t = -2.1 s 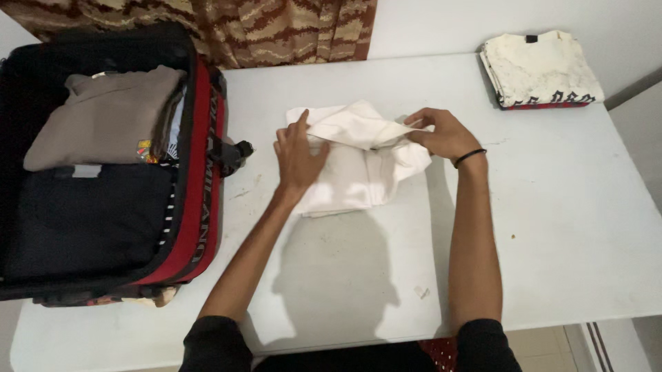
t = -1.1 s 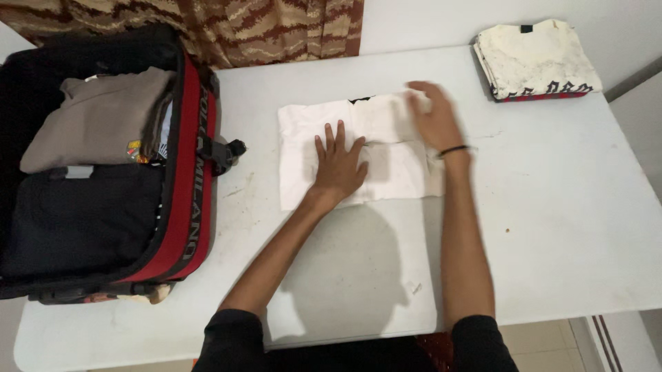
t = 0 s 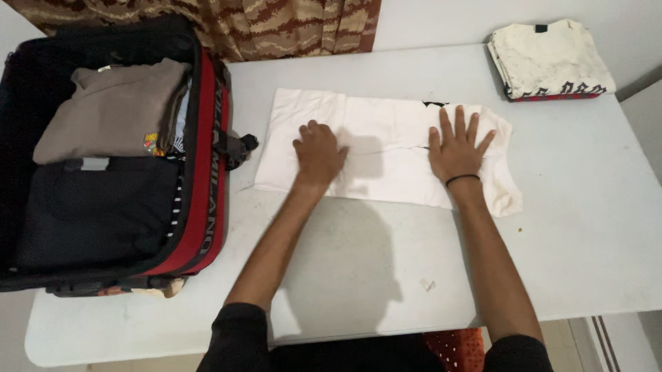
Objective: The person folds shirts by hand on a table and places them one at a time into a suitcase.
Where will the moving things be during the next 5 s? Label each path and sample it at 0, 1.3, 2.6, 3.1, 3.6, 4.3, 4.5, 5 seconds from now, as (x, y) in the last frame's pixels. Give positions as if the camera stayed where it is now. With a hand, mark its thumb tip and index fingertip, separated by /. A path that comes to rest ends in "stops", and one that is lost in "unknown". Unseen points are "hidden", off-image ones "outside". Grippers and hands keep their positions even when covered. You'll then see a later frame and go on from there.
white shirt: (385, 151) (429, 159) (423, 161) (426, 162) stops
left hand: (342, 144)/(321, 127) (354, 135)/(341, 108) (399, 139)/(384, 107) (366, 123)/(352, 95) stops
right hand: (433, 133)/(445, 111) (462, 147)/(478, 123) (507, 138)/(532, 117) (559, 144)/(575, 140) (576, 136)/(581, 129) (587, 160)/(565, 128) (576, 136)/(573, 129) (572, 127)/(574, 143)

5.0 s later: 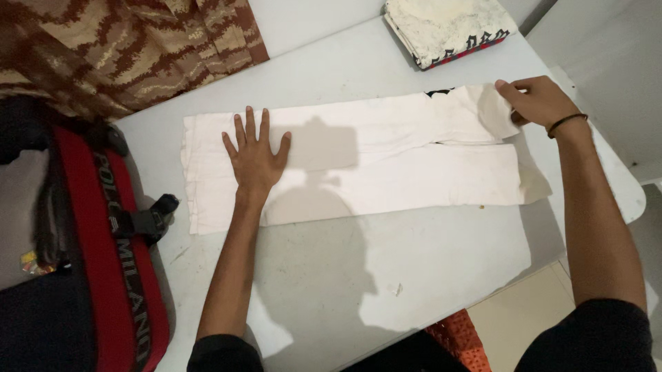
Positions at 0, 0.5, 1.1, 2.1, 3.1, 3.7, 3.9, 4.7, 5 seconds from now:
white shirt: (362, 157) (362, 156) (360, 159) (356, 161) (350, 158) (349, 161) (347, 167) (363, 167) (366, 174)
left hand: (287, 137)/(264, 112) (287, 138)/(264, 113) (286, 139)/(263, 115) (221, 143)/(185, 126) (251, 196)/(227, 166) (218, 193)/(173, 176) (204, 186)/(171, 181) (203, 171)/(190, 162) (225, 172)/(224, 157)
right hand: (496, 87)/(505, 100) (488, 125)/(481, 87) (535, 80)/(538, 66) (450, 108)/(473, 83) (385, 182)/(397, 144) (484, 167)/(501, 138) (408, 166)/(422, 131) (222, 148)/(236, 144) (212, 140)/(220, 132)

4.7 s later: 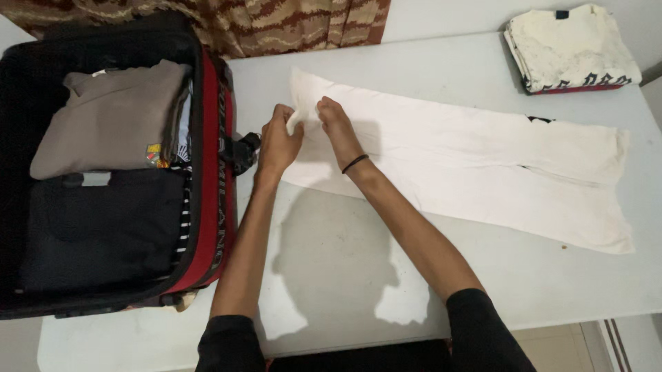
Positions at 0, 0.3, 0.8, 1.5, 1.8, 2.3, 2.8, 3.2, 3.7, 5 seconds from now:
white shirt: (450, 160) (462, 164) (477, 163) (490, 162) (491, 162) (494, 159) (486, 152) (494, 151) (498, 160) (489, 157)
left hand: (301, 124)/(291, 113) (328, 129)/(332, 114) (370, 177)/(391, 143) (362, 197)/(379, 171) (372, 190)/(379, 177) (377, 156)/(378, 132) (382, 160)/(376, 124) (368, 192)/(356, 147) (362, 194)/(360, 186) (391, 120)/(389, 97)
right hand: (322, 108)/(328, 110) (328, 96)/(326, 93) (372, 109)/(380, 90) (404, 110)/(429, 87) (408, 116)/(421, 95) (385, 118)/(400, 87) (388, 125)/(418, 100) (389, 160)/(412, 126) (406, 197)/(407, 191) (390, 129)/(410, 96)

